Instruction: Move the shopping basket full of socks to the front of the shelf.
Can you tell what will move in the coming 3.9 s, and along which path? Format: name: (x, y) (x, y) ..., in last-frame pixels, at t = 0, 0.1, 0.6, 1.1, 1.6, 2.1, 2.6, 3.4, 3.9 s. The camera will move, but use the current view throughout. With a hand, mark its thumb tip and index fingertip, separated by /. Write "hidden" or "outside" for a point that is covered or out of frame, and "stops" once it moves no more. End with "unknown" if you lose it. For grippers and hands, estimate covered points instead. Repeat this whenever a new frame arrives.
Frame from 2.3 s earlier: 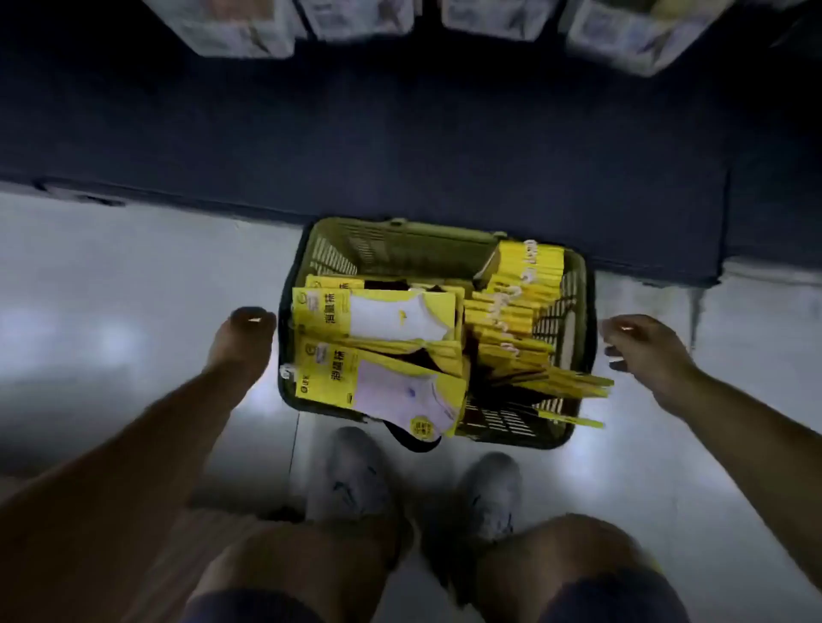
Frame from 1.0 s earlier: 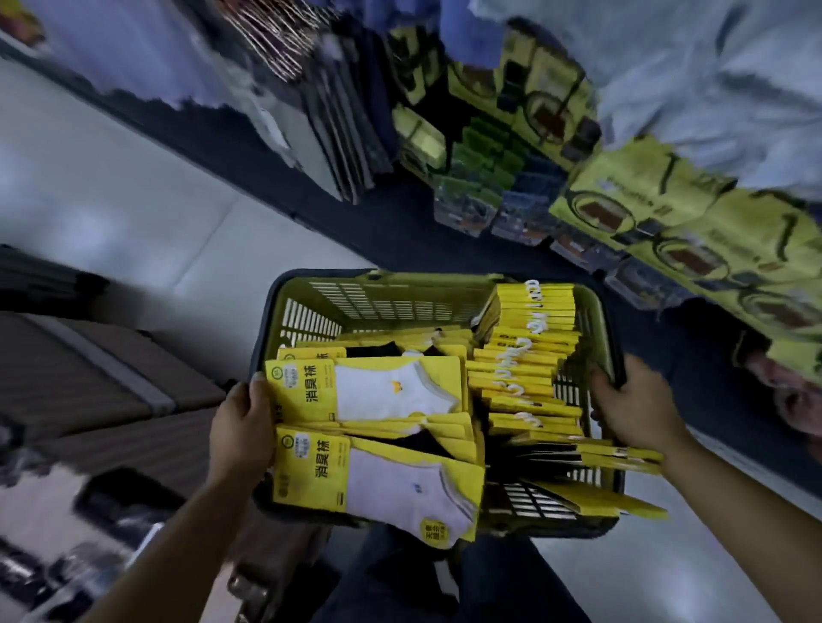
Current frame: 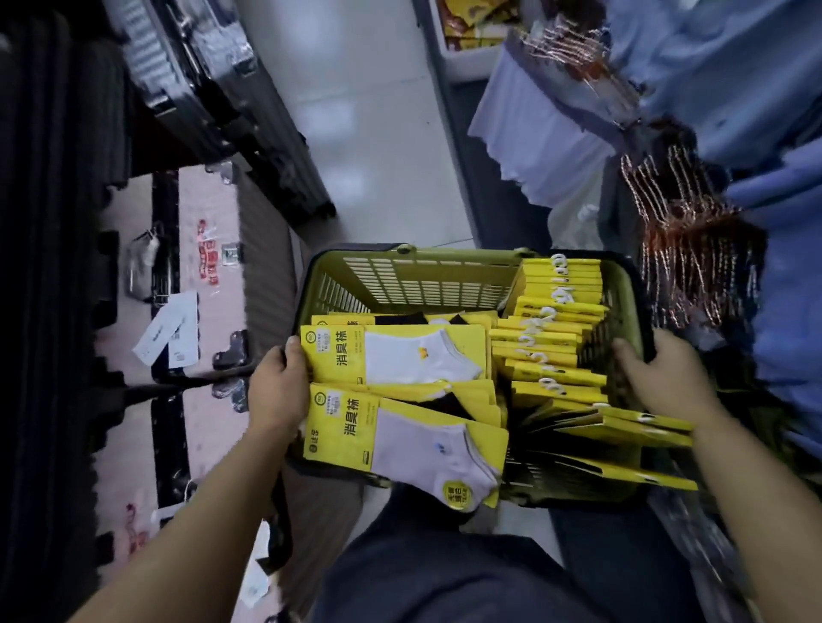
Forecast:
green shopping basket of socks: (469, 375) (452, 332) (391, 126) outside outside outside outside outside outside
lavender socks on yellow card: (408, 446) (396, 405) (346, 189) (333, 14) outside outside outside outside outside
white butterfly socks on yellow card: (396, 355) (381, 321) (339, 135) outside outside outside outside outside outside
left hand: (289, 336)/(304, 358) (277, 304)/(293, 328) (237, 113)/(254, 147) outside/(248, 8) outside outside outside outside outside
right hand: (614, 342)/(625, 359) (596, 298)/(606, 315) (521, 96)/(525, 110) outside outside outside outside outside outside

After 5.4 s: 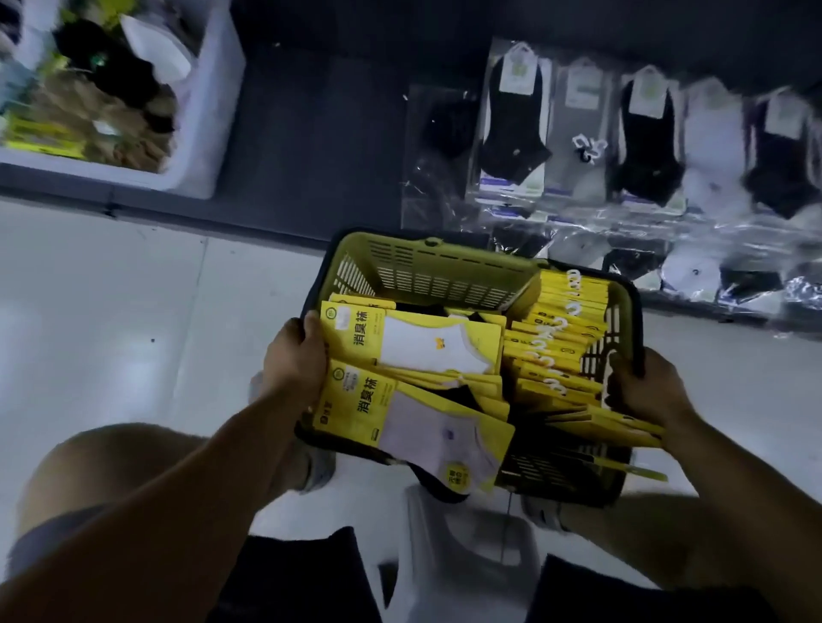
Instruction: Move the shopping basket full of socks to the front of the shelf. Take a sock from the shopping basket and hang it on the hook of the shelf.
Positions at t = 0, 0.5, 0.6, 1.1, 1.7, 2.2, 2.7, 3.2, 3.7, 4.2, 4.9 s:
green shopping basket of socks: (469, 367) (523, 374) (526, 381) (540, 435) (532, 466) stops
lavender socks on yellow card: (414, 424) (471, 408) (470, 406) (479, 424) (477, 415) (424, 386) (381, 389) (386, 388) (405, 396) hidden hidden
white butterfly socks on yellow card: (411, 340) (462, 339) (462, 336) (470, 346) (470, 346) hidden hidden hidden hidden hidden hidden
white butterfly socks on yellow card: hidden hidden hidden hidden hidden (497, 427) (480, 393) (480, 382) (459, 377) (373, 396) (412, 386)
plain black socks on yellow card: hidden hidden hidden hidden hidden (491, 507) (491, 507) (491, 507) (491, 507) (480, 434) (502, 395)
left hand: (308, 311)/(316, 336) (381, 319)/(381, 337) (379, 319)/(378, 335) (380, 334)/(379, 338) (362, 364)/(376, 372) (416, 366)/(420, 351) (373, 366)/(371, 348) (378, 365)/(376, 350) (391, 349)/(415, 337) (370, 355)/(366, 337) (391, 340)/(403, 330)
right hand: (612, 353)/(613, 369) (625, 347)/(628, 363) (625, 346)/(626, 363) (543, 371)/(538, 363) (468, 394)/(480, 378) (456, 359)/(457, 363) (464, 368)/(480, 365) (462, 358)/(461, 317) (465, 340)/(463, 316) (461, 405)/(464, 373) (506, 323)/(497, 317)

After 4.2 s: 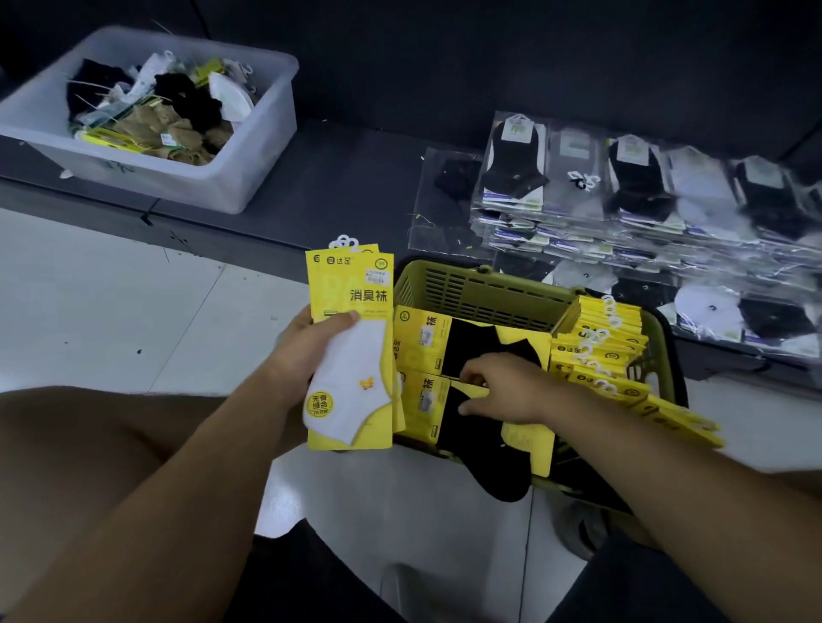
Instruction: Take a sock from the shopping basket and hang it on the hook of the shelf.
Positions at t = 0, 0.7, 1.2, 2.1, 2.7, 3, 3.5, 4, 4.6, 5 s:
white butterfly socks on yellow card: (351, 351) (396, 336) hidden hidden hidden hidden hidden hidden outside outside
plain black socks on yellow card: (475, 426) (496, 304) (534, 198) outside outside outside outside outside outside hidden
left hand: (355, 318)/(355, 310) (380, 300)/(394, 296) (476, 171)/(460, 156) outside outside outside outside outside outside outside
right hand: (456, 409)/(461, 379) (505, 278)/(495, 270) (550, 130)/(558, 195) outside outside outside outside outside outside outside

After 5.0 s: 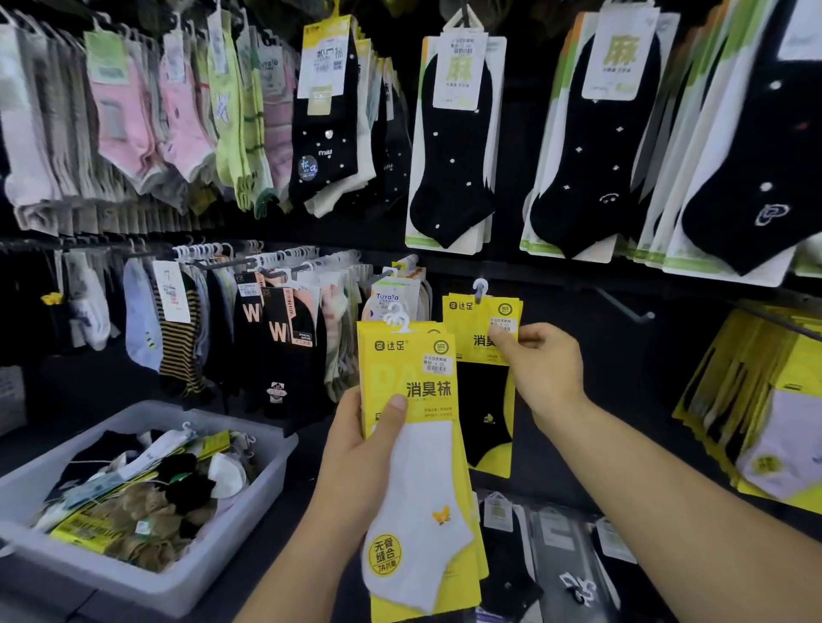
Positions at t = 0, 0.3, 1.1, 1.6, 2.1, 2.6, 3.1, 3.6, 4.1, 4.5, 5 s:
lavender socks on yellow card: hidden hidden hidden hidden hidden (410, 472) (410, 471) (420, 469) (435, 478) (522, 442) (490, 393)
white butterfly socks on yellow card: hidden hidden hidden hidden hidden (504, 445) (522, 442) (481, 380) (482, 333) (482, 333) hidden
white butterfly socks on yellow card: (417, 473) (431, 468) (504, 412) (471, 389) (473, 300) (473, 300) (473, 300) hidden hidden hidden hidden
black emblem socks on yellow card: (484, 383) (487, 353) (487, 353) hidden hidden hidden hidden hidden hidden hidden hidden
left hand: (400, 394)/(398, 388) (419, 393)/(408, 381) (368, 392)/(373, 390) (382, 397)/(386, 388) (403, 392)/(400, 388) (390, 400)/(397, 393) (392, 405)/(400, 394) (397, 401)/(408, 392) (427, 415)/(422, 396) (394, 402)/(405, 384) (395, 396)/(406, 382)
right hand: (493, 325)/(504, 333) (464, 350)/(475, 369) (515, 323)/(521, 326) (494, 317)/(501, 328) (465, 335)/(474, 360) (514, 349)/(517, 356) (521, 328)/(528, 341) (495, 326)/(503, 341) (452, 371)/(458, 377) (535, 341)/(534, 345) (503, 321)/(508, 327)

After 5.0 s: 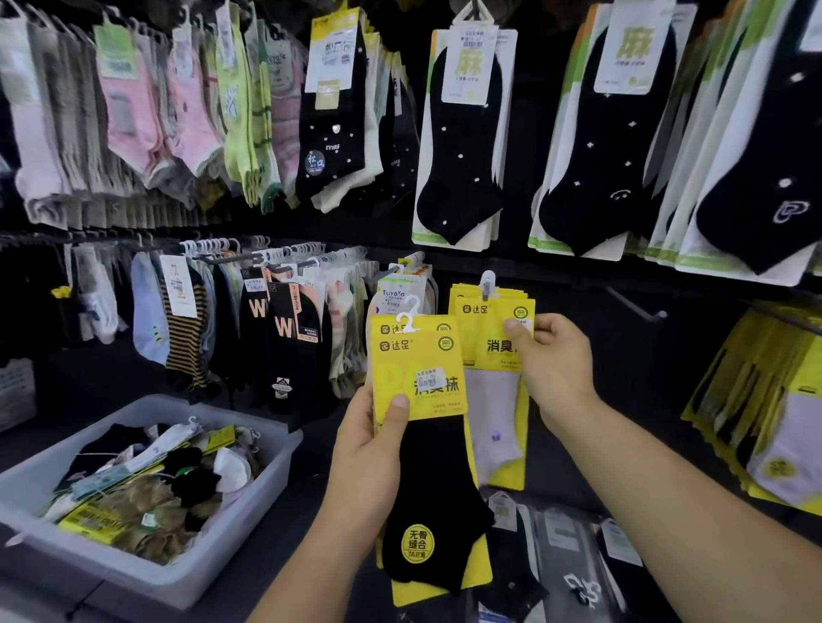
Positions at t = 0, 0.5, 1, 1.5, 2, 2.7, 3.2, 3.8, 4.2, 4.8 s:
lavender socks on yellow card: (496, 392) (499, 333) (499, 333) hidden hidden hidden hidden hidden hidden hidden
black socks with round sticker on yellow card: (430, 456) (448, 468) (510, 396) (503, 388) (506, 391) (510, 396) (507, 401) (530, 401) (528, 395) (536, 393)
lavender socks on yellow card: hidden (400, 417) (395, 439) (443, 460) (506, 420) (469, 394) (465, 396) (483, 393) stops
left hand: (400, 393)/(411, 379) (435, 403)/(436, 384) (378, 392)/(394, 394) (427, 409)/(442, 403) (473, 384)/(481, 384) (441, 381)/(445, 388) (436, 379)/(433, 396) (448, 275)/(469, 269) (482, 273)/(489, 281) (484, 279)/(493, 285)
right hand: (510, 319)/(515, 325) (470, 367)/(471, 378) (522, 317)/(522, 319) (521, 326)/(531, 333) (525, 322)/(535, 317) (540, 321)/(543, 327) (528, 313)/(526, 314) (534, 300)/(529, 303) stops

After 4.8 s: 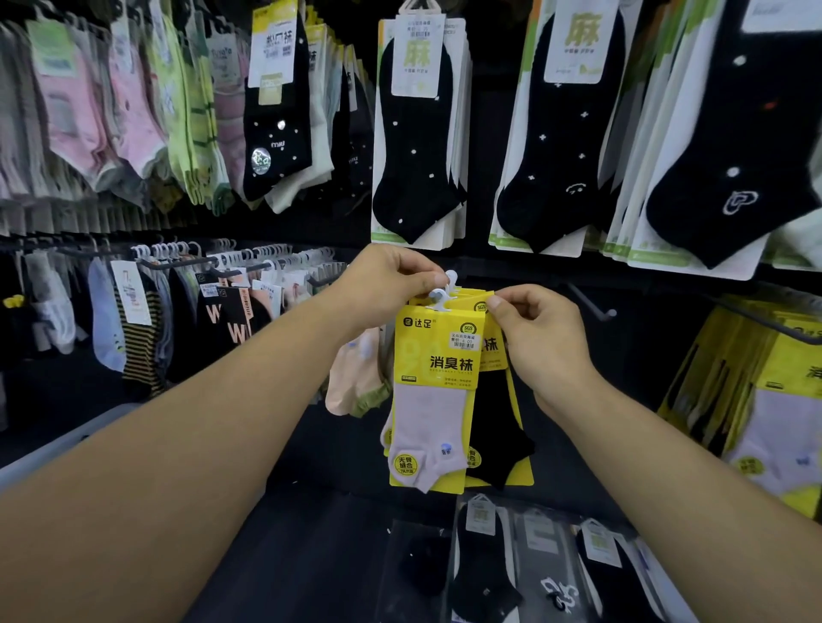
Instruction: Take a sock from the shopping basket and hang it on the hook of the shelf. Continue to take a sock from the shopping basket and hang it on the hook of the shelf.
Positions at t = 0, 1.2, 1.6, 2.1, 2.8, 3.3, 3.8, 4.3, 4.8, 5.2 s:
lavender socks on yellow card: (433, 396) (438, 390) (450, 358) (446, 360) (437, 448) (437, 448) (437, 448) (437, 448) (437, 448) hidden
left hand: (441, 279)/(447, 285) (430, 319)/(431, 302) (441, 307)/(449, 298) (425, 358)/(427, 342) outside outside outside outside outside outside
right hand: (493, 294)/(488, 296) (445, 327)/(475, 290) (455, 309)/(489, 279) (472, 363)/(492, 335) outside outside outside outside outside outside

